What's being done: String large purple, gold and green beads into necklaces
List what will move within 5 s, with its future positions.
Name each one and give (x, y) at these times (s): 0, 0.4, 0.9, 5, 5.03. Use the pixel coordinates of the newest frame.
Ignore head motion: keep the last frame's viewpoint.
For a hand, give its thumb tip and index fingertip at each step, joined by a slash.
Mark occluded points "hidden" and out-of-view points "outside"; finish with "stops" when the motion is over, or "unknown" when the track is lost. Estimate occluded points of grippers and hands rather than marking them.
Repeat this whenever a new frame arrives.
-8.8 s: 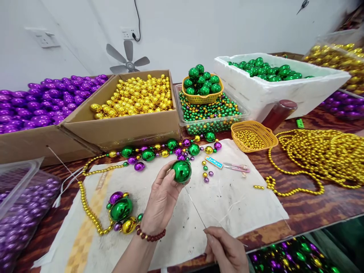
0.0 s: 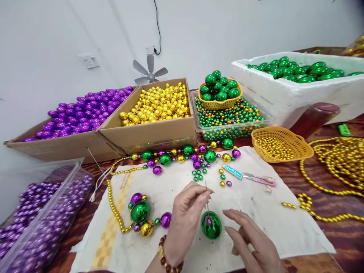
long beading needle: (207, 197) (213, 196) (256, 184) (235, 200) (238, 199)
extra-large green bead: (211, 225) (196, 256) stops
left hand: (209, 193)/(214, 196) (198, 191)/(206, 192) (224, 187)/(230, 186) (190, 100)/(190, 100) (192, 105)/(192, 104)
right hand: (229, 229)/(224, 215) (217, 219)/(211, 224) (255, 219)/(243, 223) (247, 220)/(240, 223) (248, 221)/(242, 222)

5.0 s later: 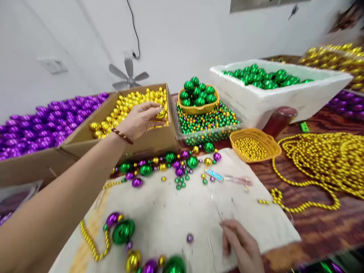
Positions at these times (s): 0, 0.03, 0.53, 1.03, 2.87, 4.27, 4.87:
long beading needle: (217, 207) (220, 205) (214, 211) (202, 220) (189, 197) (226, 196) (204, 209)
large gold bead: (161, 114) (163, 117) (164, 210) (175, 198) (192, 222) (231, 213) (216, 230)
small light purple bead: (212, 179) (212, 179) (212, 179) (212, 179) (212, 179) hidden (187, 188)
left hand: (163, 110)/(164, 109) (165, 116)/(166, 114) (161, 205)/(165, 194) (171, 196)/(175, 188) (195, 221)/(191, 209) (214, 177)/(215, 176) (184, 187)/(188, 183)
right hand: (227, 227)/(222, 230) (228, 227)/(223, 229) (226, 240)/(220, 232) (225, 254)/(217, 251) (202, 244)/(194, 243) (236, 227)/(234, 234) (226, 243)/(226, 250)

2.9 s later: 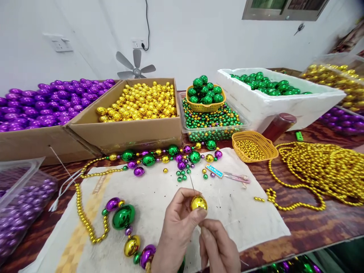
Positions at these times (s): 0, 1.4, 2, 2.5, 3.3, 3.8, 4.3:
long beading needle: (193, 187) (227, 189) (206, 199) (205, 201) (198, 192) (189, 195) (194, 194)
large gold bead: (198, 205) (230, 205) (217, 218) (216, 218) (210, 213) (205, 217) (209, 216)
small light purple bead: (212, 174) hidden (191, 178) (189, 177) (204, 202) (197, 206) (202, 204)
large purple bead: (139, 171) (139, 171) (139, 171) (139, 171) (140, 173) (175, 174) (180, 173)
left hand: (203, 203)/(198, 194) (216, 172)/(217, 171) (190, 176)/(193, 173) (188, 175)/(191, 171) (140, 176)/(145, 172) (171, 171)/(177, 167) (178, 170)/(181, 165)
right hand: (204, 228)/(196, 228) (235, 217)/(232, 224) (226, 229)/(224, 237) (225, 227)/(223, 236) (218, 221)/(216, 229) (216, 226)/(213, 235) (220, 225)/(217, 234)

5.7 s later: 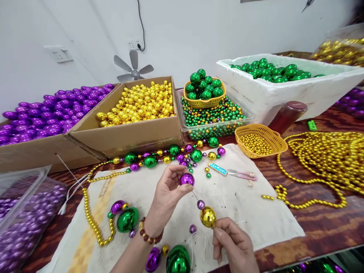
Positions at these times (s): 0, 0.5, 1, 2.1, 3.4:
large gold bead: (208, 217) (205, 216) (200, 211) (211, 210) (204, 203)
small light purple bead: (201, 205) (199, 203) (195, 198) (204, 199) (204, 192)
large purple bead: (187, 180) (185, 181) (189, 184) (196, 188) (207, 181)
small gold bead: (168, 171) (168, 171) (168, 171) (173, 169) (210, 169)
left hand: (192, 183)/(186, 169) (190, 181)/(188, 174) (191, 183)/(188, 177) (174, 169)/(176, 169) (206, 166)/(210, 161)
right hand: (218, 227)/(216, 236) (212, 226)/(210, 232) (208, 225)/(205, 227) (219, 218)/(216, 225) (219, 202)/(215, 205)

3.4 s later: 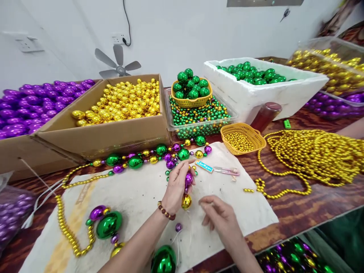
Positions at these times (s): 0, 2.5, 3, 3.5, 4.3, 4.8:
long beading needle: hidden hidden hidden (238, 181) (206, 196) (206, 197)
large gold bead: (186, 201) hidden hidden (200, 226) stops
small light purple bead: (187, 190) hidden hidden (205, 215) stops
large purple bead: (189, 179) hidden hidden (213, 207) stops
small gold bead: (193, 168) (220, 200) stops
large green bead: hidden hidden hidden (204, 159) (186, 162) (190, 165)
left hand: (190, 164)/(195, 160) (200, 111)/(201, 111) (197, 82)/(192, 79) (206, 162)/(204, 146) (178, 153)/(188, 155) (181, 157)/(189, 153)

